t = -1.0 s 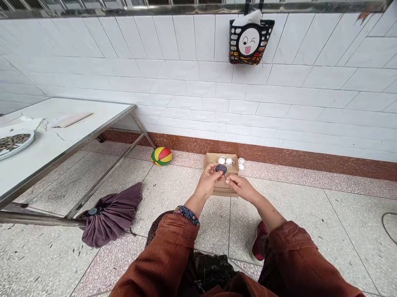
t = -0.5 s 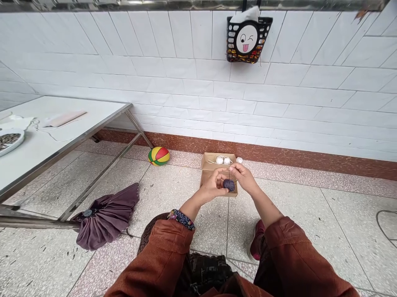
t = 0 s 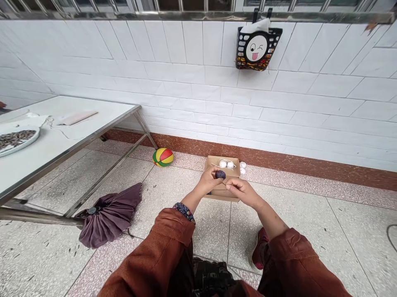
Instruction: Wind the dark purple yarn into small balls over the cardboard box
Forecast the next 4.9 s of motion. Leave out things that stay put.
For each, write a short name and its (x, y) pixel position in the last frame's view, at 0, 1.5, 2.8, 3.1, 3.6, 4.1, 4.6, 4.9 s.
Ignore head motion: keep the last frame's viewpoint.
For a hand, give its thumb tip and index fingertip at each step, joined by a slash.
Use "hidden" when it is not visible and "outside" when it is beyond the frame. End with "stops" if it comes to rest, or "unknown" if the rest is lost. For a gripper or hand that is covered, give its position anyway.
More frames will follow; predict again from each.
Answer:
dark purple yarn ball: (220, 175) (227, 175) (225, 176) (235, 189) (224, 171) (232, 177) (230, 179) (231, 174)
left hand: (224, 180)/(222, 172) (228, 180)/(229, 170) (228, 181)/(226, 173) (234, 194)/(237, 183) (226, 176)/(224, 168) (232, 182)/(235, 170) (231, 185)/(232, 170) (232, 179)/(234, 170)
right hand: (226, 186)/(228, 191) (230, 178)/(231, 183) (233, 181)/(231, 184) (240, 171)/(240, 175) (227, 185)/(228, 190) (236, 173)/(236, 178) (238, 173)/(236, 177) (235, 175)/(235, 179)

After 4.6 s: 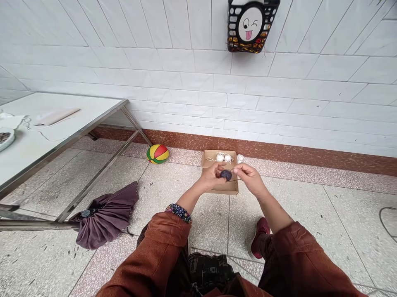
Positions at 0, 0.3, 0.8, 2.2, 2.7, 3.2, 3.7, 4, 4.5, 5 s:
dark purple yarn ball: (226, 175) (227, 171) (224, 173) (218, 165) (231, 183) (219, 168) (230, 177) (219, 167) (232, 186) (218, 168)
left hand: (227, 181)/(228, 166) (228, 176)/(229, 166) (226, 180)/(226, 165) (220, 168)/(218, 162) (232, 189)/(234, 170) (223, 172)/(221, 165) (230, 183)/(232, 168) (221, 170)/(219, 163) (231, 192)/(235, 169) (219, 170)/(217, 165)
right hand: (234, 170)/(232, 173) (231, 171)/(231, 175) (232, 172)/(232, 175) (223, 182)/(222, 186) (236, 169)/(235, 173) (224, 184)/(224, 188) (232, 169)/(232, 174) (224, 179)/(223, 183) (238, 167)/(237, 172) (223, 182)/(224, 186)

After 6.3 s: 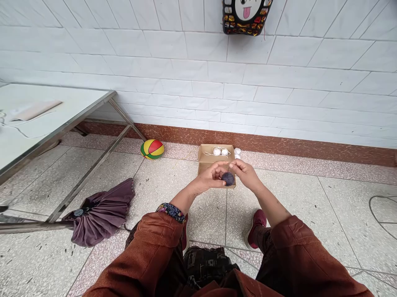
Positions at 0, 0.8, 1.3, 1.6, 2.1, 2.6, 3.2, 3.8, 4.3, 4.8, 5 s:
dark purple yarn ball: (228, 178) (220, 175) (214, 173) (209, 169) (213, 168) (211, 151) (224, 155) (234, 157) (233, 157) (228, 149) (226, 155)
left hand: (227, 185)/(230, 164) (221, 181)/(224, 164) (219, 179)/(218, 168) (209, 173)/(211, 161) (214, 174)/(215, 156) (214, 152)/(212, 147) (224, 156)/(225, 146) (234, 161)/(234, 146) (237, 164)/(235, 154) (230, 152)/(228, 146) (229, 160)/(229, 152)
right hand: (230, 165)/(231, 170) (226, 166)/(226, 170) (217, 172)/(216, 175) (215, 171)/(215, 174) (217, 158)/(216, 161) (215, 167)/(212, 169) (227, 160)/(226, 164) (239, 148)/(237, 154) (242, 155)/(238, 159) (229, 166)/(229, 173) (237, 157)/(233, 164)

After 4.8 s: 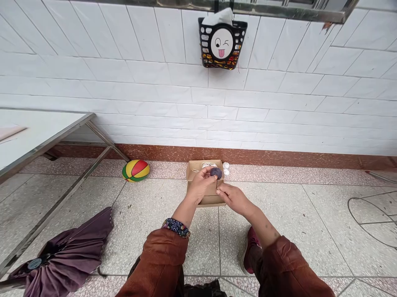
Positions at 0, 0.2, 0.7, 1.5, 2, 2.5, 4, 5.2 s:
dark purple yarn ball: (216, 173) (214, 178) (212, 174) (204, 174) (216, 192) (208, 181) (206, 181) (216, 192)
left hand: (218, 176)/(216, 169) (217, 184)/(217, 175) (213, 178)/(214, 169) (207, 178)/(206, 169) (215, 198)/(219, 175) (212, 189)/(212, 177) (209, 187)/(210, 177) (217, 195)/(220, 177)
right hand: (218, 191)/(218, 197) (224, 183)/(222, 188) (218, 184)/(218, 189) (208, 193)/(210, 198) (219, 177)/(219, 183) (214, 187)/(213, 192) (212, 191)/(213, 196) (223, 177)/(223, 182)

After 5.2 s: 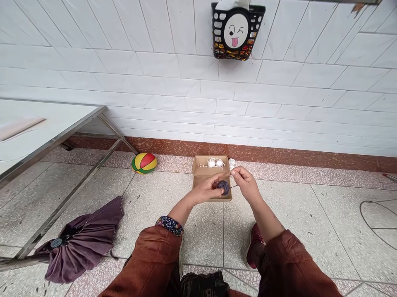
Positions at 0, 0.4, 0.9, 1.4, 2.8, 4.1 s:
dark purple yarn ball: (223, 187) (216, 175) (225, 185) (221, 178) (217, 178) (220, 175)
left hand: (224, 190)/(227, 172) (218, 179)/(220, 170) (226, 184)/(228, 172) (220, 180)/(225, 170) (222, 184)/(219, 174) (220, 179)/(220, 167)
right hand: (231, 173)/(230, 177) (222, 181)/(220, 185) (227, 175)/(226, 179) (226, 176)/(225, 181) (220, 188)/(218, 191) (221, 181)/(219, 183)

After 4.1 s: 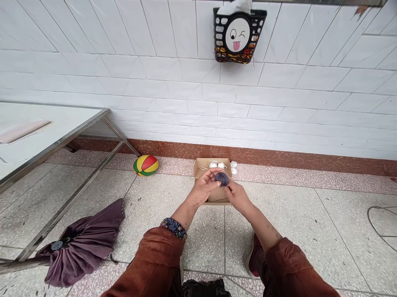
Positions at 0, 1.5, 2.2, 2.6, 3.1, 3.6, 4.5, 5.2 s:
dark purple yarn ball: (221, 179) (228, 191) (215, 180) (222, 187) (210, 179) (207, 172) (215, 183) (221, 186)
left hand: (221, 183)/(221, 170) (227, 199)/(230, 176) (219, 186)/(215, 173) (221, 192)/(224, 175) (212, 185)/(213, 171) (206, 175)/(209, 166) (215, 186)/(216, 177) (223, 193)/(224, 178)
right hand: (223, 185)/(220, 187) (236, 175)/(233, 179) (222, 190)/(219, 192) (226, 180)/(225, 185) (218, 191)/(220, 196) (217, 189)/(219, 195) (219, 185)/(218, 190) (225, 180)/(224, 185)

